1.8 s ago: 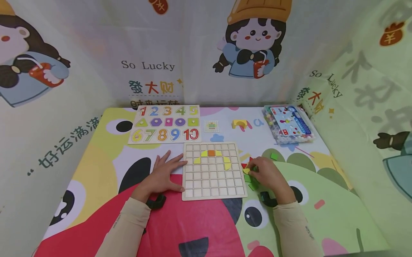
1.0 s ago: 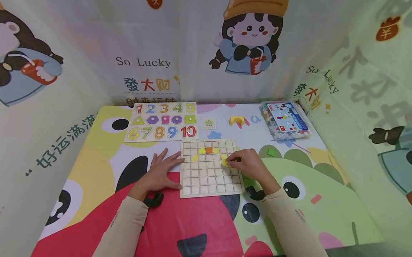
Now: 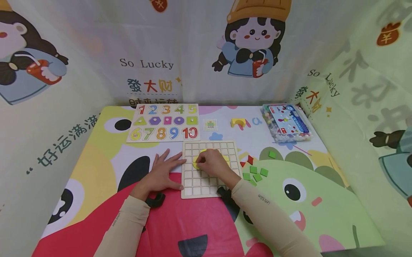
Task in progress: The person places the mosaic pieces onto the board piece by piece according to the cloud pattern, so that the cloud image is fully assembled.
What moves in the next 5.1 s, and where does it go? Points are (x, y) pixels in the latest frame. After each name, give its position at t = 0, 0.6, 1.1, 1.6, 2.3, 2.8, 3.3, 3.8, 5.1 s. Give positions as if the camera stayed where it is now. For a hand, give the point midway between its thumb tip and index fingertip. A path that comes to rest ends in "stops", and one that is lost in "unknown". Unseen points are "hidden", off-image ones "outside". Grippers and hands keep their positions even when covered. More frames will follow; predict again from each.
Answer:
green square mosaic piece: (247, 176) (247, 176) (247, 176) (247, 176) (247, 176) (247, 174) (247, 174) (244, 170) (204, 159)
right hand: (195, 166) (196, 167) (199, 165) (230, 163) (249, 176) (248, 178) (248, 178) (246, 170) (204, 158)

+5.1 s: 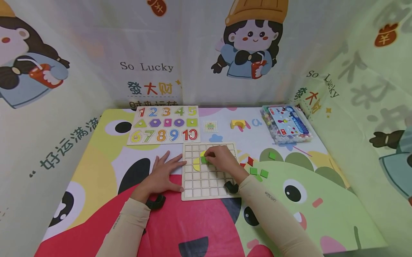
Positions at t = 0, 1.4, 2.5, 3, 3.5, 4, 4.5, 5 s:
green square mosaic piece: (252, 185) (252, 185) (252, 185) (252, 185) (254, 185) (254, 184) (242, 174) (220, 160)
right hand: (204, 159) (203, 162) (254, 188) (253, 188) (254, 189) (253, 188) (244, 176) (221, 161)

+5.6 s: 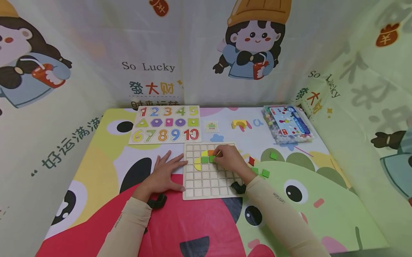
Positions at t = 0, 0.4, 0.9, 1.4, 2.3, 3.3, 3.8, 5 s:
green square mosaic piece: (255, 171) (255, 171) (255, 171) (255, 170) (255, 170) (251, 168) (232, 163) (219, 159)
right hand: (213, 159) (213, 161) (213, 160) (227, 158) (256, 171) (254, 169) (234, 162) (221, 160)

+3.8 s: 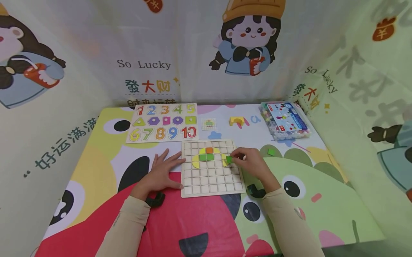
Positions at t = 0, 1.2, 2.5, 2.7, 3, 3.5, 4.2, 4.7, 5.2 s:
green square mosaic piece: (229, 160) (216, 156) stops
green square mosaic piece: (263, 170) (263, 170) hidden hidden hidden (263, 170) (264, 167) (265, 165) (260, 161)
right hand: (232, 159) (218, 157) (231, 156) (244, 158) (255, 165) (262, 173) (264, 169) (266, 168) (263, 161)

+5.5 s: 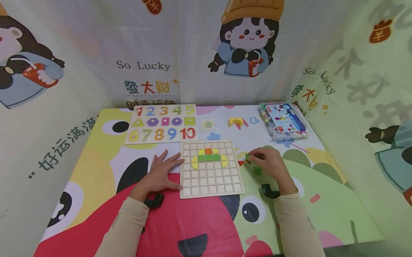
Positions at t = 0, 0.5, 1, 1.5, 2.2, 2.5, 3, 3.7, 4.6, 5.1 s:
green square mosaic piece: (248, 158) (211, 165) (202, 166) stops
green square mosaic piece: (257, 171) (257, 171) (257, 171) (257, 171) (257, 171) (257, 171) (257, 171) (257, 170) (254, 166) (239, 163)
right hand: (249, 158) (211, 165) (202, 166) (202, 167) (202, 168) (215, 167) (250, 161) (257, 171) (259, 167) (241, 163)

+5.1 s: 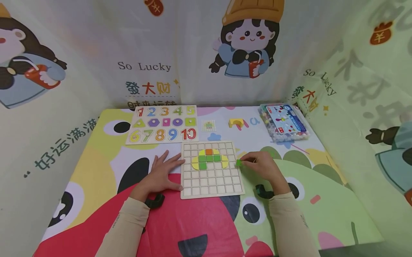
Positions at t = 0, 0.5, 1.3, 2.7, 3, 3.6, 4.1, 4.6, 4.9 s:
green square mosaic piece: (239, 163) (215, 166) (209, 166) stops
green square mosaic piece: (270, 154) (270, 154) (270, 154) (270, 154) (270, 154) (271, 154) (269, 155) (261, 154) (239, 156)
right hand: (242, 164) (216, 166) (211, 167) (235, 159) (252, 153) (273, 151) (273, 156) (264, 154) (241, 156)

